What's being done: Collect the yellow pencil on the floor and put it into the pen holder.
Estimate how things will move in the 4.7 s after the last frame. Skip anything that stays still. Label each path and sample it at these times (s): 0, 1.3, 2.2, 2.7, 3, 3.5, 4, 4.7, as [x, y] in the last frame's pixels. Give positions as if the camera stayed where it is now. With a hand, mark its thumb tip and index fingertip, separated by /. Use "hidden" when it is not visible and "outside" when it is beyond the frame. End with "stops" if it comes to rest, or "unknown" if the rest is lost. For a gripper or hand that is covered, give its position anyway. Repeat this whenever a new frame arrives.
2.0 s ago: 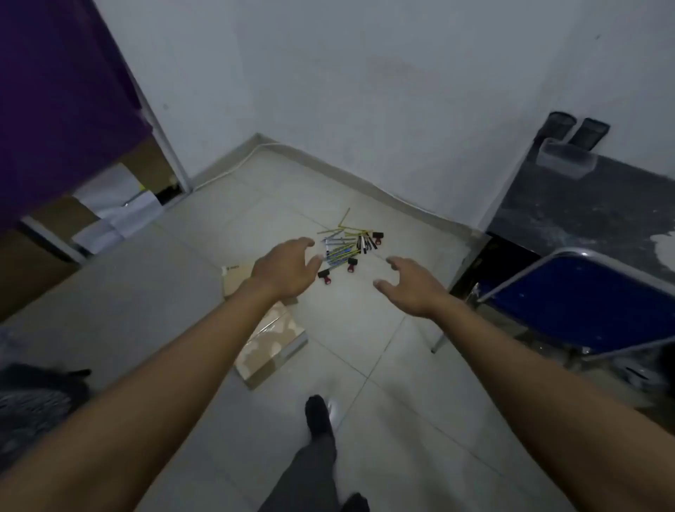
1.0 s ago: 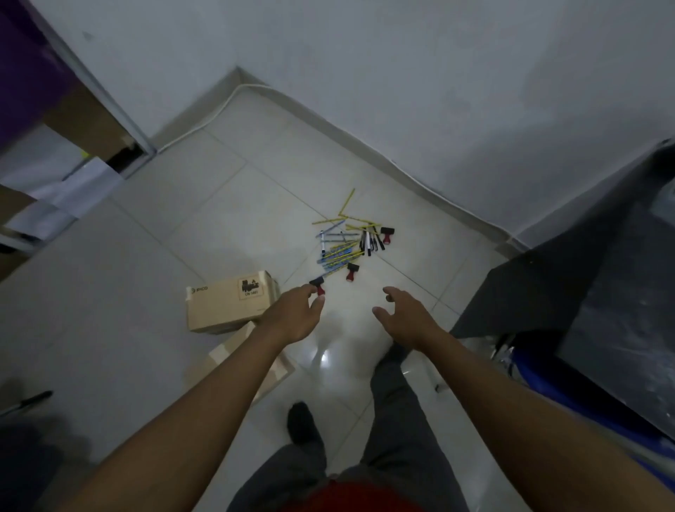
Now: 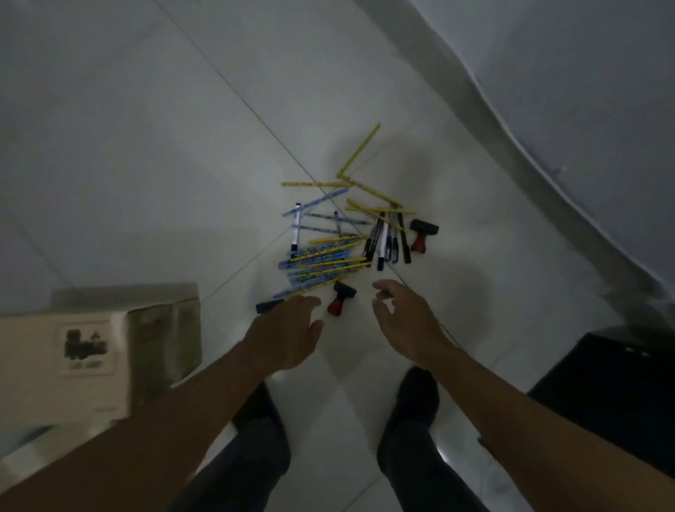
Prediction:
bunch of yellow pencils: [343, 222] [371, 204] [364, 181] [405, 164] [406, 164] [367, 197] [361, 221] [336, 262]
left hand: [321, 319]/[318, 294] [328, 256]/[324, 253] [319, 183]/[314, 182] [365, 148]/[348, 147] [364, 153]/[352, 155] [356, 201]/[358, 209] [338, 232]/[347, 242] [296, 247]/[293, 254]
right hand: [375, 300]/[373, 286] [383, 209]/[382, 211] [373, 188]/[377, 189] [400, 176]/[422, 165] [396, 183]/[420, 168] [362, 183]/[356, 194] [359, 196]/[354, 210] [339, 270]/[341, 262]

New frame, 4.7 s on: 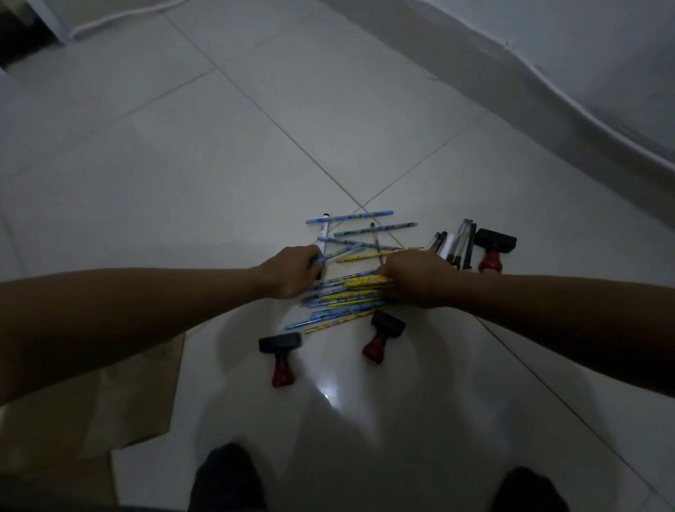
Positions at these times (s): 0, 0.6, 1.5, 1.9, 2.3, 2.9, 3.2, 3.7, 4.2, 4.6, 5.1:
bunch of yellow pencils: [374, 281] [455, 268] [398, 249] [437, 239] [445, 228] [447, 241] [409, 241] [394, 243] [375, 251] [369, 259] [358, 263]
left hand: [321, 259]/[316, 270] [360, 289]/[355, 291] [365, 299]/[363, 291] [365, 289]/[353, 285] [354, 322]/[349, 311] [360, 250]/[366, 256] [398, 229]/[405, 228] [393, 237]/[411, 241] [404, 253]/[391, 260] [404, 258]/[402, 265] [405, 233]/[380, 244]
right hand: [378, 290]/[382, 282] [427, 260]/[438, 276] [388, 251]/[391, 242] [420, 231]/[425, 244] [422, 213]/[428, 221] [414, 219]/[418, 225] [374, 215]/[378, 234] [381, 189]/[370, 222] [353, 206]/[345, 245] [394, 172]/[389, 200] [389, 168]/[369, 189]

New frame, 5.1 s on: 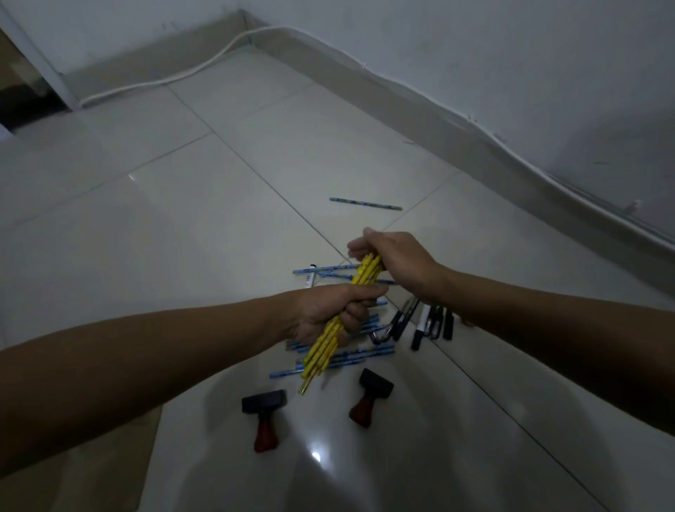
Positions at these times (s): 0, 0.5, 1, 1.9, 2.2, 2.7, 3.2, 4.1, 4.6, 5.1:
bunch of yellow pencils: [341, 319] [340, 282] [312, 248] [349, 328] hidden hidden hidden hidden hidden hidden
left hand: [385, 289]/[362, 301] [361, 233]/[346, 252] [317, 207]/[314, 233] [396, 292]/[390, 290] unknown
right hand: [368, 229]/[350, 247] [382, 217]/[367, 223] [362, 255]/[338, 285] [340, 237]/[334, 272] unknown

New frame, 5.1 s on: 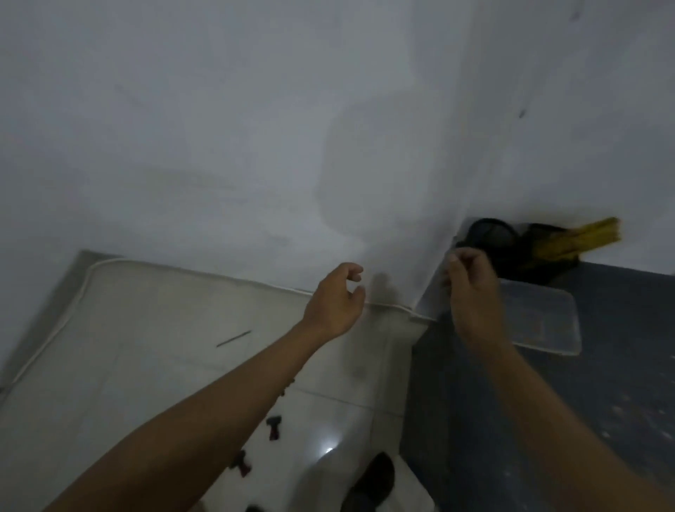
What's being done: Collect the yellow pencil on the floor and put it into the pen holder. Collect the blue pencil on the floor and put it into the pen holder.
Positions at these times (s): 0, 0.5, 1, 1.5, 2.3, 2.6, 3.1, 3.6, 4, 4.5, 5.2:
bunch of blue patterned pencils: [248, 415] [248, 415] [248, 415] [248, 415] [248, 415] [248, 415] [248, 415] [241, 420] [242, 406] [245, 381] [240, 380]
left hand: [361, 287]/[361, 271] [134, 398]/[141, 394] [186, 417]/[191, 415] [229, 381]/[229, 383] [234, 375]/[232, 379] [225, 373]/[227, 375] [221, 375]/[226, 377] [210, 388]/[210, 393] [213, 385]/[216, 389] [210, 377]/[212, 376] [225, 368]/[235, 373]
right hand: [451, 257]/[448, 259] [215, 364]/[221, 372] [238, 390]/[240, 387] [247, 383]/[247, 375] [253, 366]/[253, 369] [242, 365]/[238, 366] [240, 407]/[238, 399] [247, 414]/[242, 410] [250, 401]/[244, 401] [243, 383]/[240, 384] [235, 380]/[233, 379]

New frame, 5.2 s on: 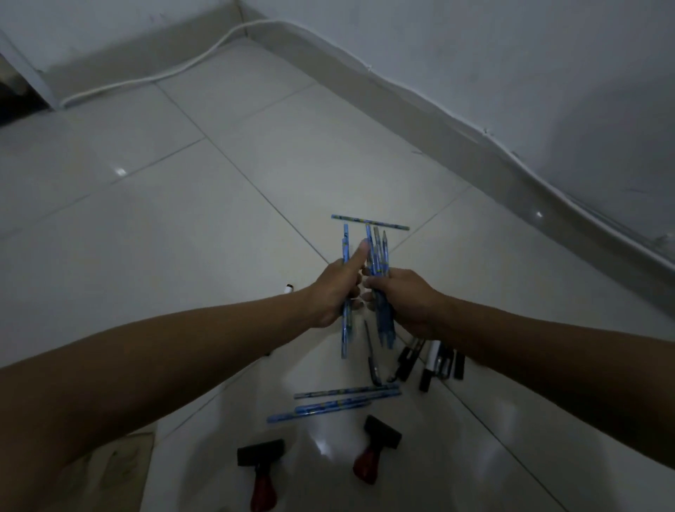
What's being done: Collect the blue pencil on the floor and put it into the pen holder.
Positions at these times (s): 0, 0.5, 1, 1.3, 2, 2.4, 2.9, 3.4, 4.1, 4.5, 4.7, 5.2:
bunch of blue patterned pencils: [378, 290] [329, 281] [308, 290] [301, 289] [310, 281] [309, 284] [313, 281] [345, 291] [350, 293] [354, 306] [338, 301] [307, 237]
left hand: [367, 243]/[373, 272] [337, 253]/[341, 265] [345, 271]/[324, 281] [332, 269]/[317, 277] [338, 259]/[325, 270] [337, 253]/[325, 269] [332, 224]/[325, 259] [354, 248]/[359, 273] [361, 264]/[362, 269] [372, 266]/[373, 275] [342, 256]/[345, 262] [315, 188]/[309, 212]
right hand: [369, 283]/[361, 280] [365, 261]/[357, 247] [371, 239]/[373, 233] [390, 246]/[391, 245] [338, 405]/[335, 391] [339, 409]/[340, 408] [373, 296]/[361, 294] [361, 290]/[350, 286] [368, 282]/[357, 287] [360, 297]/[354, 299] [349, 281]/[339, 282] [371, 275]/[344, 299]

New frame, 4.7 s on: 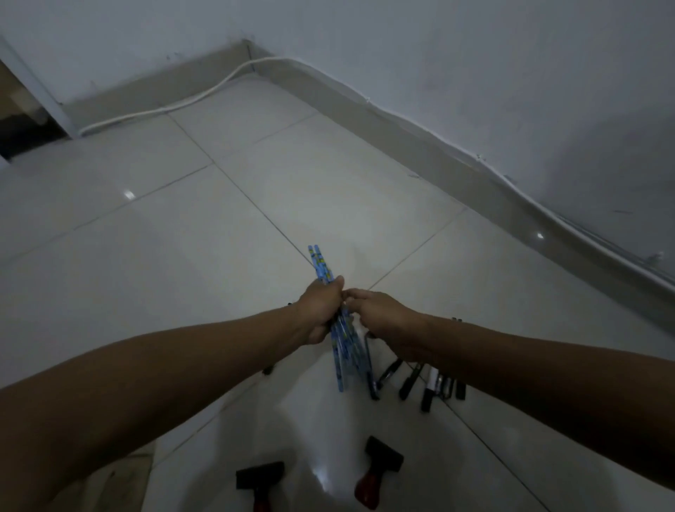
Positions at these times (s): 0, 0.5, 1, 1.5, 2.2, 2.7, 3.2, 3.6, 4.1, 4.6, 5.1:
bunch of blue patterned pencils: [339, 320] [309, 257] [328, 260] [352, 298] [359, 313] [357, 291] hidden hidden hidden hidden hidden
left hand: [342, 275]/[345, 281] [316, 210]/[310, 232] [352, 232]/[342, 256] [383, 295]/[360, 304] [387, 296]/[378, 303] [393, 279]/[386, 282] unknown
right hand: [349, 299]/[339, 301] [370, 293]/[344, 318] [378, 286]/[340, 298] [391, 220]/[372, 222] [369, 236]/[362, 255] [352, 250]/[350, 264] unknown

